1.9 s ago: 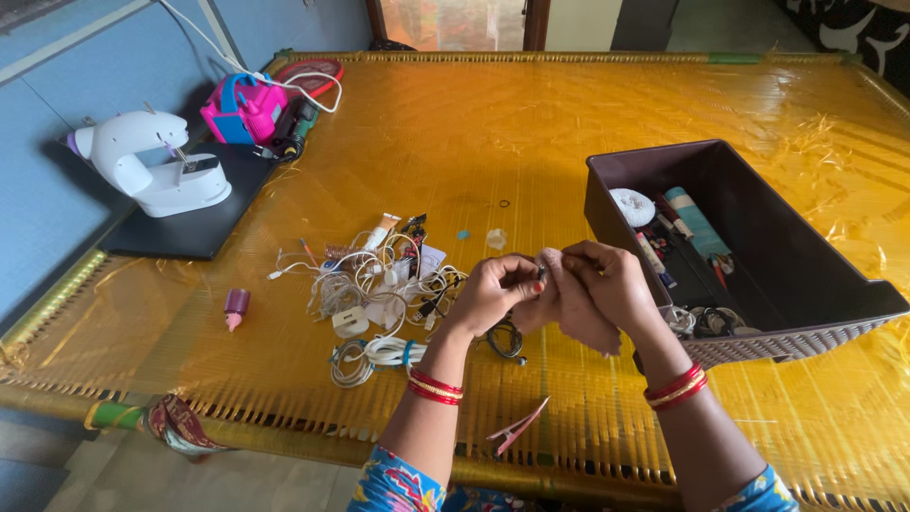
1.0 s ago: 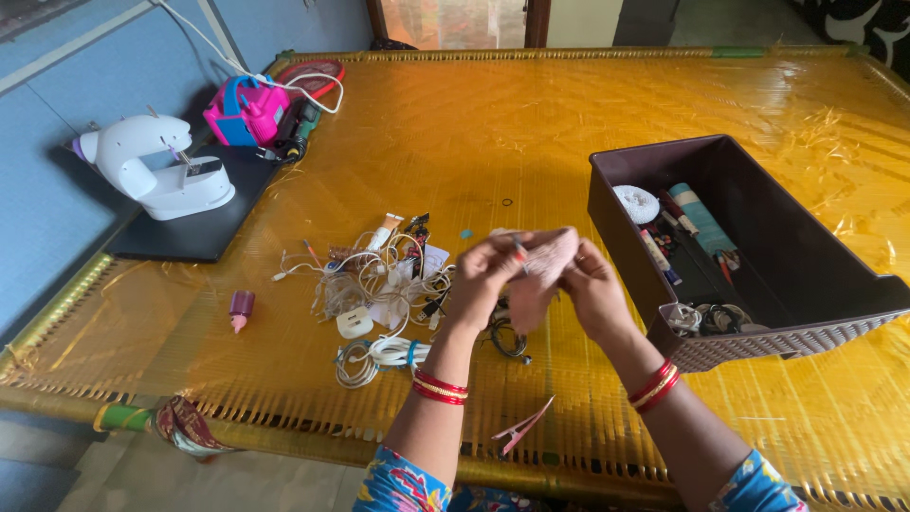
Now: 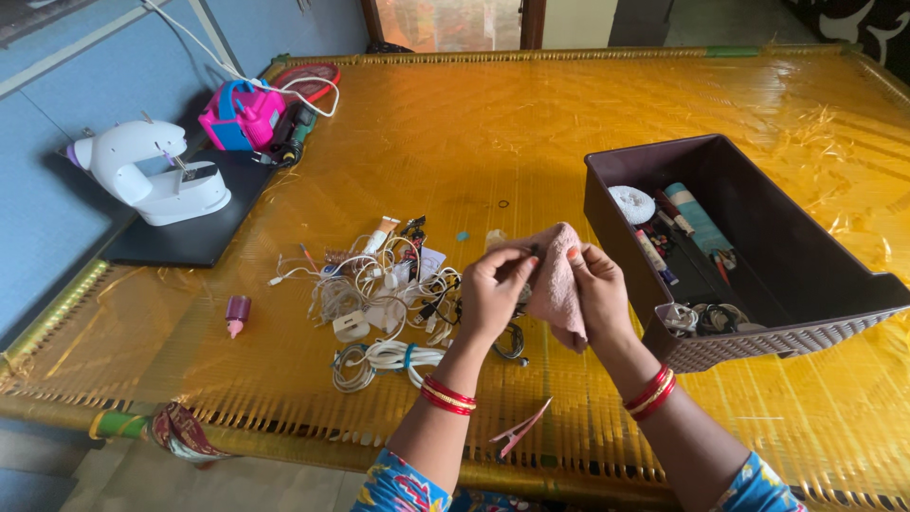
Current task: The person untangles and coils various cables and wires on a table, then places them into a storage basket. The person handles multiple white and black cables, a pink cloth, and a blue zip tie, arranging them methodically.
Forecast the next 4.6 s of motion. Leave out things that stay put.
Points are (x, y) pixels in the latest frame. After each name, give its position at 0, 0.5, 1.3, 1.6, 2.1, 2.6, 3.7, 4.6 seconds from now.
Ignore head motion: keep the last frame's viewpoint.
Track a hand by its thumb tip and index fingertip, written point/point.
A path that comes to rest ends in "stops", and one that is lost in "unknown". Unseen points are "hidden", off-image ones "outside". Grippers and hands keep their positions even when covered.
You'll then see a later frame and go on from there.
pink cloth: (555, 282) (541, 292) (534, 292) (540, 289) (562, 272) (559, 280) (552, 289) (527, 253)
black USB cable: hidden hidden hidden (524, 257) (521, 245) (521, 245) (540, 262) (468, 232)
left hand: (532, 258)/(536, 258) (526, 265)/(531, 252) (529, 264)/(532, 260) (513, 255)/(517, 253) (474, 235)/(460, 222) (496, 248)/(501, 247) (533, 268)/(534, 270) (430, 234)/(442, 241)
right hand: (573, 250)/(559, 254) (545, 262)/(539, 264) (546, 277)/(542, 255) (556, 273)/(550, 250) (583, 255)/(581, 233) (577, 260)/(576, 235) (562, 261)/(561, 246) (534, 230)/(531, 211)

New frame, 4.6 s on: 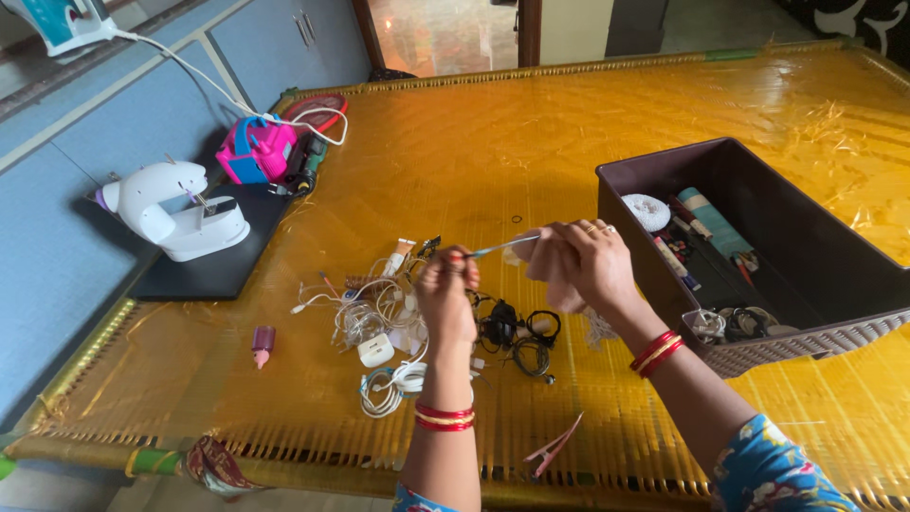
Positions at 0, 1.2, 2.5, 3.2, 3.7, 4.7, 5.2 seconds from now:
pink cloth: (553, 266) (554, 349) (536, 311) (564, 314) (576, 288) (562, 282) (575, 279)
black USB cable: (493, 249) (472, 251) (499, 263) (541, 286) (541, 266) (536, 259) (551, 270)
left hand: (455, 253)/(468, 260) (465, 250)/(465, 248) (493, 261)/(497, 262) (535, 278)/(528, 276) (534, 274)/(530, 264) (524, 275)/(535, 279) (537, 281)/(544, 284)
right hand: (558, 243)/(554, 224) (541, 302)/(536, 297) (537, 303)/(538, 263) (553, 292)/(550, 271) (577, 264)/(588, 263) (552, 294)/(544, 273) (585, 272)/(577, 245)

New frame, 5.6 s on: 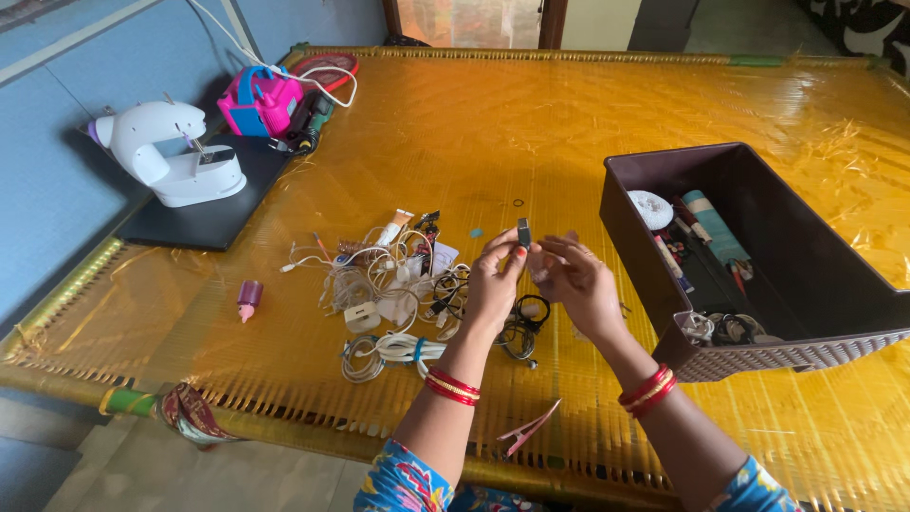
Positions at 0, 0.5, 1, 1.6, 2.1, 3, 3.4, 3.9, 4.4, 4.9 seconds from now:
black USB cable: (523, 236) (544, 272) (536, 285) (492, 277) (552, 268) (503, 272) (550, 261) (495, 223) (487, 274) (557, 269)
left hand: (524, 249)/(535, 248) (510, 240)/(534, 243) (534, 262)/(546, 282) (468, 228)/(471, 211) (547, 267)/(561, 276) (503, 236)/(508, 229) (549, 266)/(555, 272) (445, 224)/(459, 232) (475, 227)/(484, 226) (552, 261)/(559, 286)
right hand: (549, 265)/(543, 249) (568, 263)/(556, 250) (561, 264)/(552, 253) (506, 312)/(504, 304) (574, 249)/(572, 252) (517, 301)/(515, 294) (567, 256)/(563, 262) (553, 267)/(544, 271) (526, 306)/(521, 307) (578, 246)/(568, 257)

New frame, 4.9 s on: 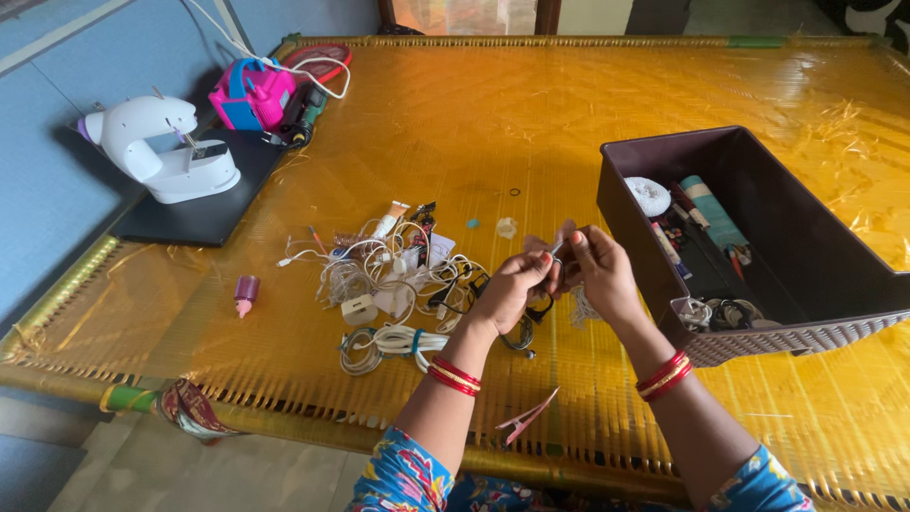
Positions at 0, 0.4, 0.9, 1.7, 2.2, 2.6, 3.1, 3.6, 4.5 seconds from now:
black USB cable: (555, 260) (543, 253) (540, 256) (542, 276) (537, 262) (533, 259) (535, 251) stops
left hand: (549, 252)/(556, 278) (528, 241)/(534, 263) (526, 241)/(529, 262) (532, 248)/(534, 263) (525, 240)/(534, 260) (521, 237)/(527, 259) (521, 235)/(536, 249) (519, 237)/(523, 250) (522, 235)/(525, 248)
right hand: (575, 237)/(565, 248) (565, 242)/(551, 249) (548, 256)/(547, 250) (572, 262)/(551, 228) (554, 252)/(551, 251) (555, 263)/(556, 249) (533, 269)/(541, 255) (576, 238)/(584, 236) (565, 252)/(554, 247)

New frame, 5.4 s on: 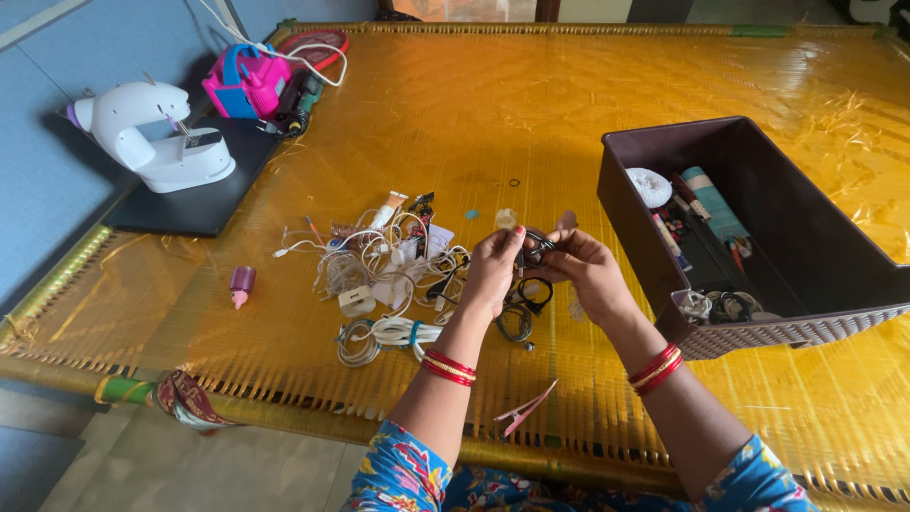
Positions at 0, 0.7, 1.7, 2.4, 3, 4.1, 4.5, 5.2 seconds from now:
right hand: (553, 255)/(551, 242) (549, 253)/(553, 233) (544, 258)/(552, 230) (549, 259)/(550, 229) (555, 239)/(551, 234) (558, 248)/(553, 243) (569, 244)/(564, 237) (548, 254)/(550, 247)

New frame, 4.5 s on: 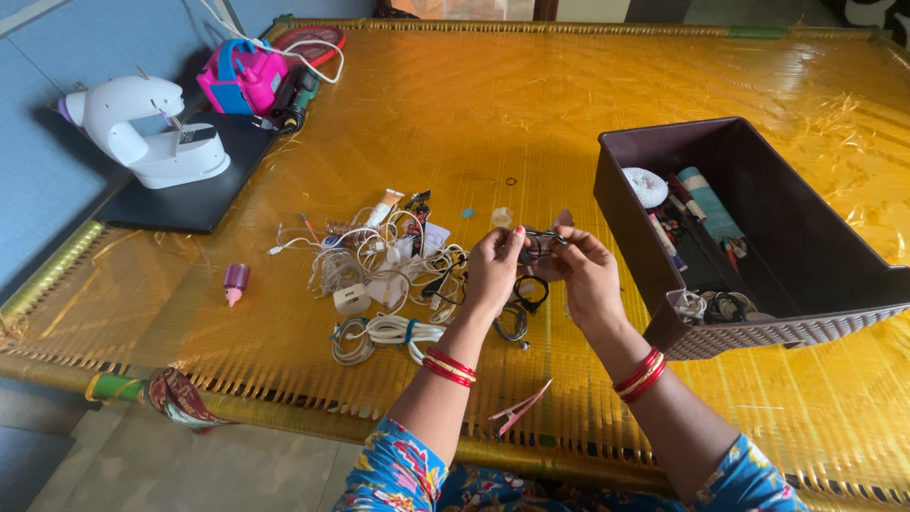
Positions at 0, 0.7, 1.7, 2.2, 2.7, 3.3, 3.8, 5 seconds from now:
black USB cable: (537, 245) (529, 245) (539, 239) (557, 242) (543, 244) (534, 249) (542, 254) (556, 256)
left hand: (521, 230)/(527, 247) (513, 228)/(519, 240) (537, 246)/(541, 232) (532, 253)/(536, 230) (532, 245)/(536, 231) (527, 246)/(532, 238) (532, 248)/(532, 232) (532, 265)/(544, 259)
right hand: (564, 243)/(560, 236) (544, 253)/(545, 246) (562, 246)/(560, 237) (575, 238)/(567, 234) (558, 245)/(551, 240) (550, 257)/(548, 244) (551, 268)/(547, 241) (574, 243)/(566, 236)

